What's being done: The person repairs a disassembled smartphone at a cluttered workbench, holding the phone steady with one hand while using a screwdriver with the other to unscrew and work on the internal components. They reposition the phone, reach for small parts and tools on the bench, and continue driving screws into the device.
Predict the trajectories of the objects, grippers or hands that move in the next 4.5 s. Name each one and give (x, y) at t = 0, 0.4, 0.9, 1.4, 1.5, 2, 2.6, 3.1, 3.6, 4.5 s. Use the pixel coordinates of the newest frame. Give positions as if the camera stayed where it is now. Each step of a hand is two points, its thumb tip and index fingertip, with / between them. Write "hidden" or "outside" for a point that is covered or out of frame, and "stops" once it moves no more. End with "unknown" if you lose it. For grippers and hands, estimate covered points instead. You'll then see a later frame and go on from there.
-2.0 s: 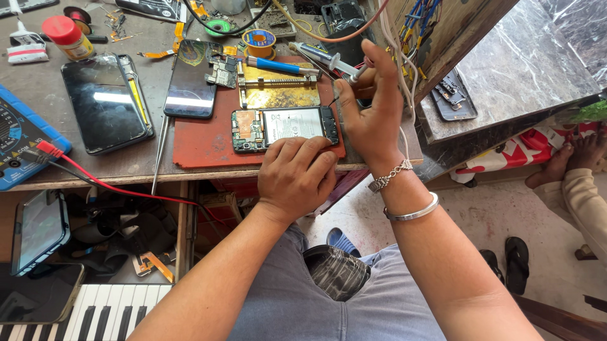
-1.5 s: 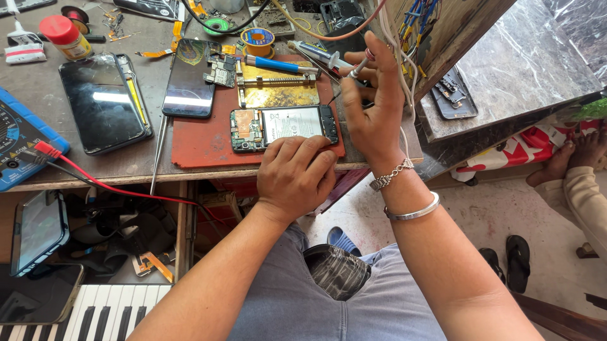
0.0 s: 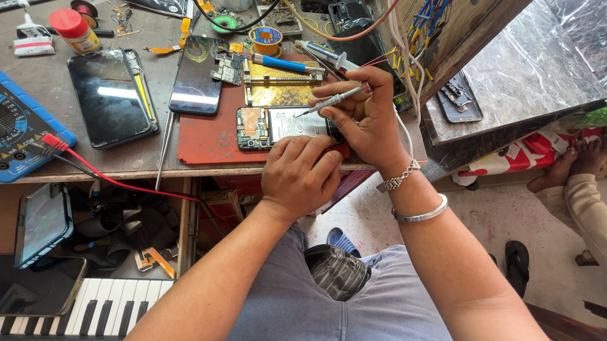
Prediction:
silver precision screwdriver with pink cap: (334, 99) (335, 97) (372, 76) (366, 82) (365, 82) (365, 81) (363, 82) (363, 82) (361, 83) (360, 85)
right hand: (328, 112)/(350, 75) (328, 110)/(351, 74) (363, 82)/(410, 43) (358, 88)/(394, 50) (357, 89)/(392, 50) (357, 88)/(393, 50) (355, 90)/(390, 49) (355, 89)/(389, 50) (349, 92)/(385, 51) (350, 93)/(380, 58)

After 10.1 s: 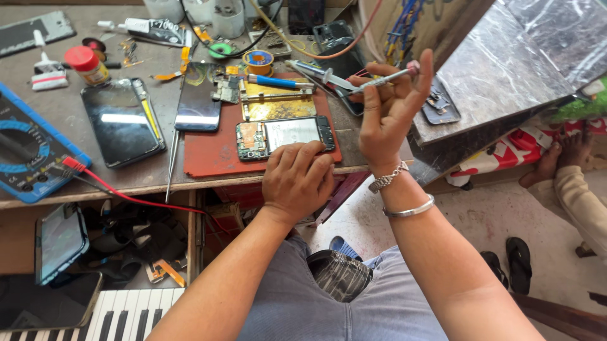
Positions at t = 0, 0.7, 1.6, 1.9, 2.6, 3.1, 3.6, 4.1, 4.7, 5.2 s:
silver precision screwdriver with pink cap: (379, 81) (494, 123) (475, 102) (472, 102) (470, 105) (393, 113) (323, 87) (311, 79) (330, 69) (345, 82)
left hand: (328, 164)/(327, 159) (316, 162)/(315, 158) (317, 162)/(316, 157) (317, 162)/(316, 157) (319, 162)/(317, 158) (326, 163)/(325, 158) (332, 163)/(333, 156) (333, 164)/(331, 158) stops
right hand: (370, 87)/(426, 60) (485, 120)/(541, 115) (464, 102)/(512, 86) (461, 103)/(508, 88) (463, 105)/(511, 90) (385, 118)/(430, 88) (319, 97)/(336, 56) (302, 94)/(299, 82) (320, 75)/(320, 73) (329, 87)/(344, 57)

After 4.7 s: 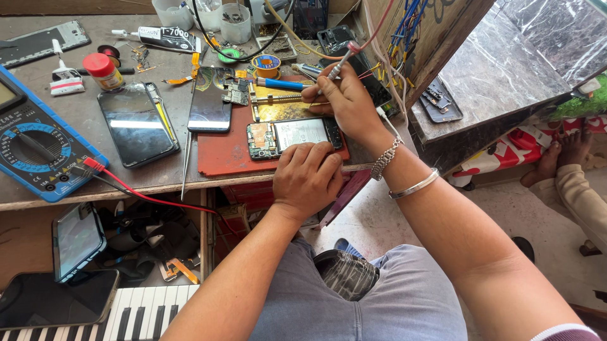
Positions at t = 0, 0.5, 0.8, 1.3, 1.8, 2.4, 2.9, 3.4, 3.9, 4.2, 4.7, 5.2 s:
silver precision screwdriver with pink cap: (333, 73) (347, 85) (340, 85) (338, 87) (356, 90) (365, 111) (361, 112) (361, 112) (360, 113) (360, 112) (338, 120) (342, 112)
right hand: (323, 79)/(322, 77) (332, 90)/(346, 60) (329, 95)/(368, 50) (327, 98)/(359, 54) (344, 100)/(382, 59) (356, 120)/(390, 75) (351, 120)/(381, 75) (350, 121)/(381, 75) (350, 122)/(381, 76) (348, 124)/(378, 77) (332, 109)/(335, 85) (342, 96)/(344, 78)

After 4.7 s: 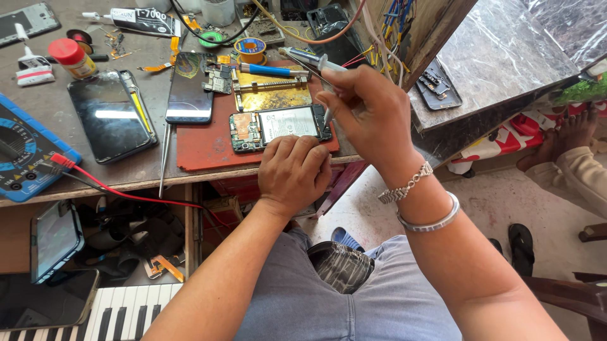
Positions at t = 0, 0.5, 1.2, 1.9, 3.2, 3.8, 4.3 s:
silver precision screwdriver with pink cap: (330, 108) (334, 99) (333, 103) (337, 79) (448, 84) (447, 65) (443, 63)
right hand: (324, 96)/(326, 70) (334, 82)/(336, 62) (331, 86)/(335, 64) (330, 88)/(361, 57) (447, 81)/(499, 64) (433, 77)/(440, 57) (431, 78)/(438, 57)

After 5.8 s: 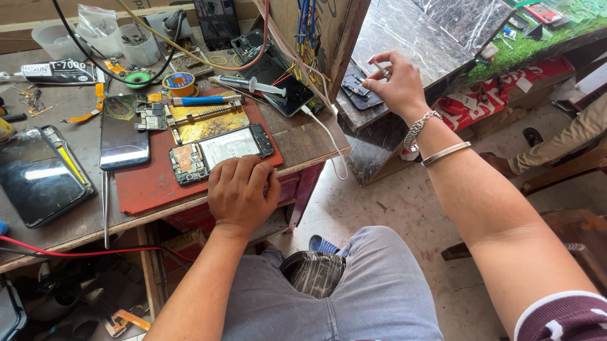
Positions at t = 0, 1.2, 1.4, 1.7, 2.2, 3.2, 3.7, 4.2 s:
silver precision screwdriver with pink cap: (381, 68) (373, 64) (379, 71) (375, 75) (378, 71) (381, 68) (390, 63) (395, 61)
small black phone board cover: (356, 87) (356, 87) (356, 87) (355, 84) (361, 78) (363, 69) (363, 67) (366, 77)
right hand: (364, 83)/(375, 62) (357, 80)/(364, 61) (360, 88)/(372, 66) (356, 95)/(368, 68) (360, 92)/(372, 67) (368, 75)/(373, 62) (371, 69)/(371, 64) (384, 75)/(373, 70)

